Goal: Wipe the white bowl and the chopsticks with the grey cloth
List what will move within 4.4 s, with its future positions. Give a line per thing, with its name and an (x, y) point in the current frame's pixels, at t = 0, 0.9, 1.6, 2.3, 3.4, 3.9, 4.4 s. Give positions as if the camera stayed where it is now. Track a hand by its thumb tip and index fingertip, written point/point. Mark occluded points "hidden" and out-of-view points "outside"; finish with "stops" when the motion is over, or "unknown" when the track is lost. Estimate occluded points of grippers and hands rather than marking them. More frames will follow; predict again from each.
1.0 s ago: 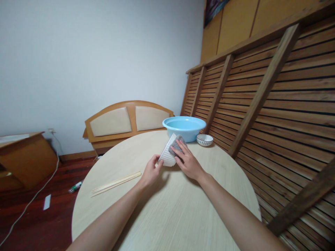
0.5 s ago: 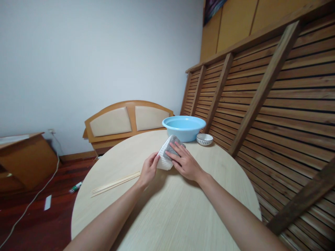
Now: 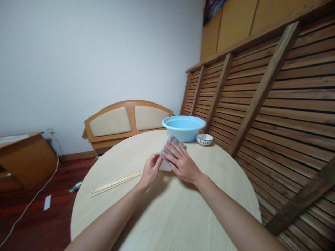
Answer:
right hand: (171, 163)/(161, 153) (174, 162)/(164, 154) (173, 161)/(165, 150) (179, 160)/(168, 154) (171, 170)/(163, 166) (174, 159)/(168, 152) (175, 159)/(169, 148)

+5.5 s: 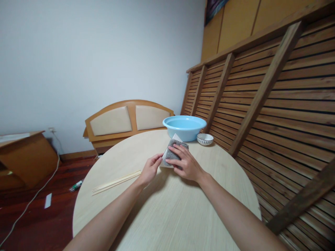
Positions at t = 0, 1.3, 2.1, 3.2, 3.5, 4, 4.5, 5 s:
left hand: (165, 158)/(168, 155) (166, 158)/(169, 155) (166, 157)/(169, 154) (164, 156)/(166, 158) (163, 155)/(166, 155) (162, 155)/(165, 156) (159, 153)/(162, 158) (154, 151)/(155, 155)
right hand: (176, 165)/(166, 161) (174, 163)/(167, 160) (174, 167)/(168, 165) (171, 160)/(167, 155) (176, 157)/(172, 151) (178, 154)/(175, 148) (180, 153)/(176, 146) (185, 150)/(181, 141)

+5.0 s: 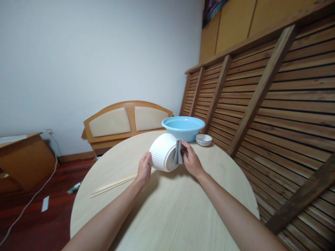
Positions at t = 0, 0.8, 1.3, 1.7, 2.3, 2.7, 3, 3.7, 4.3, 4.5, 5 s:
grey cloth: (180, 152) (175, 149) (177, 149) (177, 150) (181, 153) (182, 155) (182, 158) (182, 164) (180, 149) (178, 148) (171, 155)
left hand: (152, 152)/(154, 156) (151, 152)/(155, 153) (152, 152)/(155, 154) (151, 151)/(154, 153) (149, 151)/(152, 151) (147, 150)/(151, 150) (147, 150)/(150, 150) (147, 150)/(150, 150) (151, 151)/(153, 154) stops
right hand: (183, 151)/(179, 142) (174, 158)/(166, 152) (177, 154)/(170, 150) (179, 153)/(172, 147) (181, 151)/(177, 143) (180, 152)/(178, 144) (180, 153)/(178, 145) (179, 157)/(178, 152) (183, 151)/(177, 142) (182, 151)/(174, 143) (172, 161)/(163, 160)

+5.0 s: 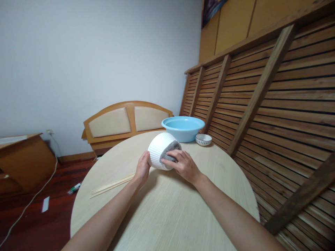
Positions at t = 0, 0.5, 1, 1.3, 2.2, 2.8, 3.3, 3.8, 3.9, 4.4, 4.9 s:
grey cloth: (171, 155) (170, 156) (175, 147) (176, 147) (179, 170) (169, 166) (169, 166) (168, 157) (168, 160) (174, 155) (168, 158)
right hand: (171, 161)/(162, 160) (170, 160)/(161, 159) (179, 152)/(169, 144) (181, 151)/(174, 142) (175, 162)/(177, 159) (168, 164)/(165, 158) (172, 169)/(166, 168) (173, 159)/(167, 154) (171, 161)/(165, 157) (176, 153)/(171, 148) (171, 163)/(164, 160)

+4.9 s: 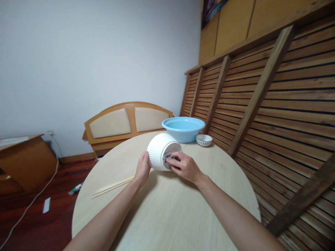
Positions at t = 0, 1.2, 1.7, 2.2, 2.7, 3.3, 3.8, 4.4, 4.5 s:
grey cloth: (169, 159) (176, 156) (169, 160) (177, 157) (167, 163) (177, 164) (169, 164) (177, 156) (178, 155)
right hand: (172, 164)/(165, 161) (179, 152)/(174, 144) (173, 164)/(165, 160) (179, 154)/(174, 148) (172, 165)/(165, 161) (177, 159)/(171, 154) (173, 166)/(166, 162) (179, 153)/(173, 150) (180, 152)/(175, 148)

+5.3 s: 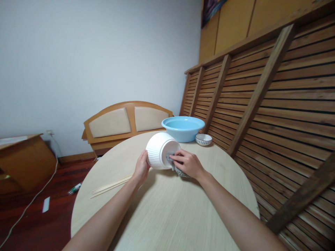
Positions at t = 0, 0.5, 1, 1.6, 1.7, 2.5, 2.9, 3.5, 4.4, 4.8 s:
grey cloth: (175, 165) (181, 159) (181, 173) (181, 174) (182, 173) (179, 148) (183, 163) (181, 170) (168, 164) (167, 162)
right hand: (175, 161)/(169, 157) (182, 151)/(178, 146) (176, 165)/(171, 164) (175, 168)/(169, 166) (179, 167)/(172, 165) (182, 151)/(177, 147) (181, 158)/(176, 155) (176, 161)/(171, 157) (172, 168)/(166, 167) (172, 165)/(164, 163)

